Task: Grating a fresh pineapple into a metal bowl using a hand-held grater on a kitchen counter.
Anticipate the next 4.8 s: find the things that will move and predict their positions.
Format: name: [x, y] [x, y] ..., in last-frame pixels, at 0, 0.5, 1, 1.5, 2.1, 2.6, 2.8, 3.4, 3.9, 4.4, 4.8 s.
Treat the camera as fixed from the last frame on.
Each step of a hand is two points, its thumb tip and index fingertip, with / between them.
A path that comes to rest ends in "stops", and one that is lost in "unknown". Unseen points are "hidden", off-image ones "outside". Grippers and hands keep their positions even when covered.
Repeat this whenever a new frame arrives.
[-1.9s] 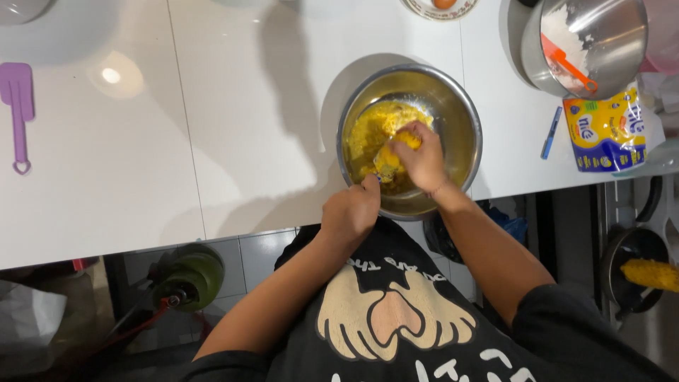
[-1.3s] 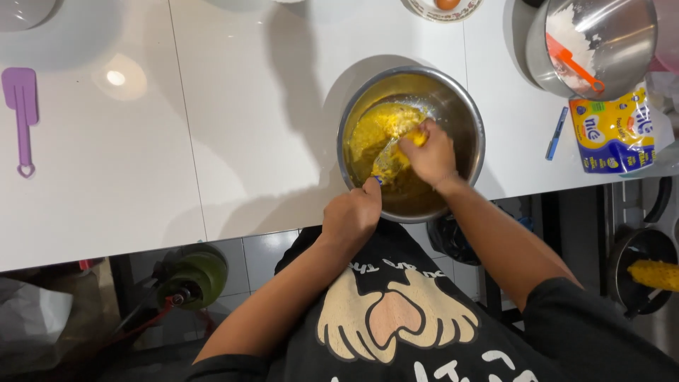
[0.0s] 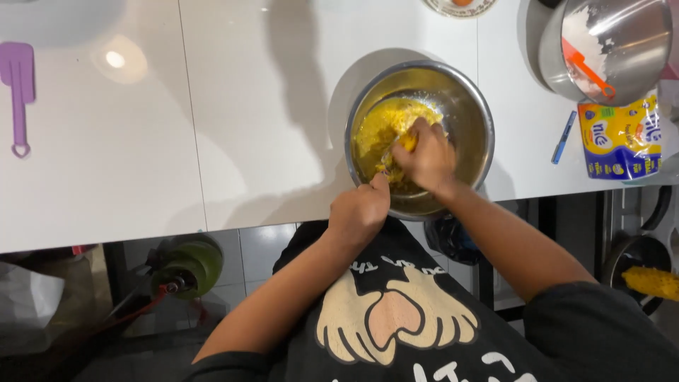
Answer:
peeled pineapple chunk: [408, 141] [401, 133] [390, 155] [441, 121] [431, 128] [467, 140] [478, 148] [455, 127] [483, 122] [463, 126] [455, 132]
metal hand grater with blue handle: [390, 158] [384, 157] [379, 168] [412, 157] [401, 156] [402, 149] [404, 138] [424, 140] [442, 129] [441, 124] [441, 130]
left hand: [369, 186]/[372, 198] [369, 183]/[372, 200] [373, 185]/[373, 198] [380, 186]/[379, 198] [378, 194]/[376, 197] [386, 174]/[368, 178] [371, 155]/[366, 168] [389, 157]/[391, 170] [392, 154]/[393, 167] [398, 158]/[399, 171] [401, 163]/[402, 178]
right hand: [392, 145]/[410, 135] [381, 149]/[400, 142] [385, 150]/[404, 141] [418, 119]/[440, 105] [410, 134]/[430, 114] [458, 140]/[478, 123] [472, 146]/[493, 126] [445, 131]/[468, 116] [465, 123]/[498, 110] [441, 137]/[468, 126] [445, 138]/[474, 128]

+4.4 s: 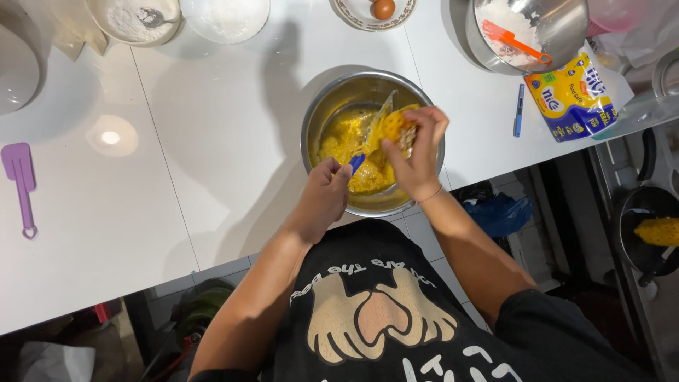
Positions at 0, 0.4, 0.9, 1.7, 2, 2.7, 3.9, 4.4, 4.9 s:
peeled pineapple chunk: [401, 126] [391, 134] [408, 125] [405, 137] [390, 142] [370, 141] [347, 140] [349, 155] [368, 144]
metal hand grater with blue handle: [375, 129] [374, 134] [380, 130] [348, 142] [349, 159] [346, 158] [326, 160] [330, 164] [341, 162]
left hand: [344, 168]/[350, 179] [346, 171]/[351, 184] [346, 170]/[350, 180] [335, 188]/[324, 188] [334, 203]/[328, 201] [333, 197]/[328, 193] [319, 187]/[322, 190] [322, 186]/[325, 189] [326, 185]/[329, 189]
right hand: [385, 140]/[404, 125] [385, 140]/[406, 126] [391, 140]/[412, 124] [394, 151]/[408, 129] [378, 150]/[386, 128] [357, 152]/[360, 134] [338, 156]/[339, 139] [342, 159]/[343, 140] [355, 148]/[358, 133]

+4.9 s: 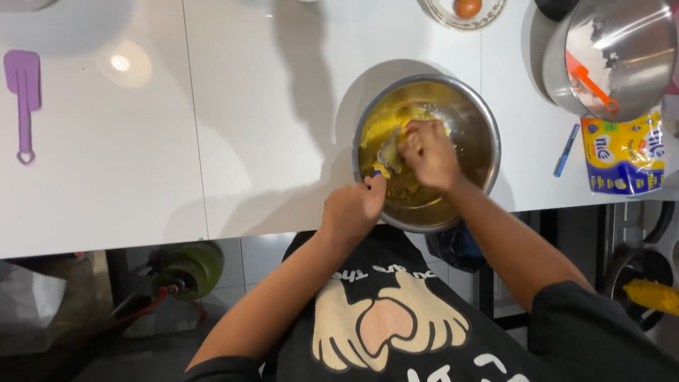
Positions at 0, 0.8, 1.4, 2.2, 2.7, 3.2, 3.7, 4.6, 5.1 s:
peeled pineapple chunk: [411, 139] [403, 129] [416, 126] [408, 121] [406, 115] [402, 120] [399, 118] [391, 121] [395, 110]
metal hand grater with blue handle: [388, 156] [386, 148] [389, 140] [386, 148] [382, 147] [379, 146] [375, 147] [369, 146] [376, 140]
left hand: [366, 177]/[368, 181] [364, 176]/[364, 174] [371, 185]/[363, 176] [361, 178]/[364, 177] [361, 172]/[363, 181] [358, 171]/[363, 184] [356, 168]/[363, 187] [355, 167]/[364, 191] [361, 171]/[364, 184]
right hand: [397, 140]/[403, 124] [407, 119]/[408, 107] [416, 119]/[416, 111] [388, 121]/[407, 110] [391, 114]/[411, 106] [386, 119]/[409, 110] [383, 115]/[406, 108] [374, 119]/[399, 113] [381, 110]/[401, 119]

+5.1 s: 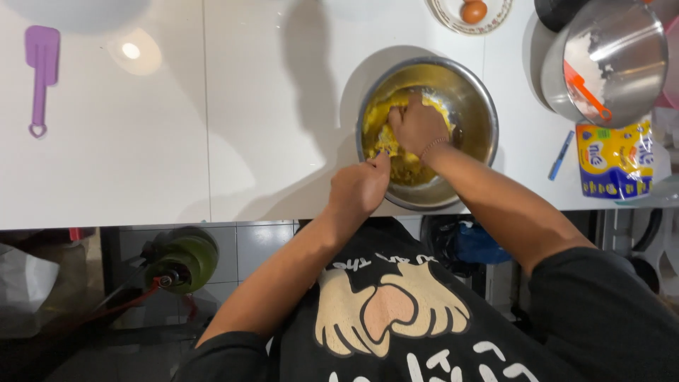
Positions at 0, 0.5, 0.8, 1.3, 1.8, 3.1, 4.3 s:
peeled pineapple chunk: [404, 114] [420, 126] [412, 118] [409, 117] [403, 125] [401, 120] [365, 140]
metal hand grater with blue handle: [386, 139] [395, 134] [392, 145] [389, 141] [386, 140] [387, 145] [347, 147]
left hand: [369, 168]/[372, 181] [376, 178]/[372, 174] [376, 185]/[373, 178] [373, 170]/[375, 184] [370, 173]/[374, 185] [367, 179]/[370, 185] [337, 187]/[336, 195]
right hand: [391, 113]/[409, 123] [424, 119]/[421, 116] [403, 115]/[411, 110] [398, 117]/[412, 111] [398, 122]/[409, 117] [392, 120]/[406, 113] [357, 141]/[367, 134]

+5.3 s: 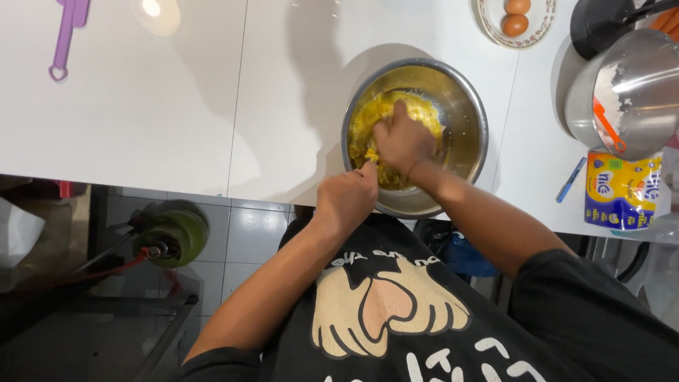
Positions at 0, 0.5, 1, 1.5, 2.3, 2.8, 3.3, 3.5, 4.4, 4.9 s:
peeled pineapple chunk: [389, 126] [389, 127] [394, 131] [388, 131] [389, 135] [427, 130] [394, 147] [401, 143] [410, 123] [402, 126]
metal hand grater with blue handle: [375, 147] [371, 149] [369, 151] [371, 145] [373, 145] [388, 144] [387, 148] [387, 147] stops
left hand: [356, 180]/[363, 192] [356, 175]/[363, 190] [353, 174]/[361, 189] [360, 173]/[366, 189] [361, 175]/[366, 188] [365, 179]/[363, 188] stops
right hand: [377, 128]/[392, 115] [381, 127]/[397, 123] [377, 128]/[402, 119] [380, 128]/[401, 129] [382, 129]/[400, 129] [443, 112]/[428, 123] [402, 137]/[406, 132] [396, 141]/[391, 121] [396, 124]/[405, 119] [391, 125]/[402, 124]

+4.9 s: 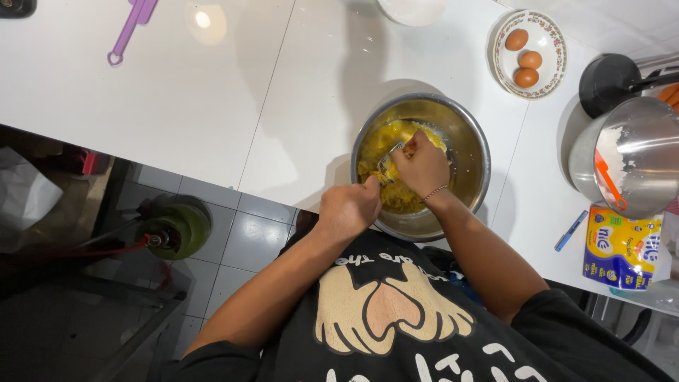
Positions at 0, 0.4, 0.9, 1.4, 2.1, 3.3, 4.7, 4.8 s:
right hand: [399, 149]/[410, 149] [396, 147]/[409, 149] [400, 144]/[412, 148] [400, 146]/[408, 151] [401, 146]/[410, 148] [393, 147]/[407, 150] [427, 144]/[415, 151] [409, 146]/[411, 152]

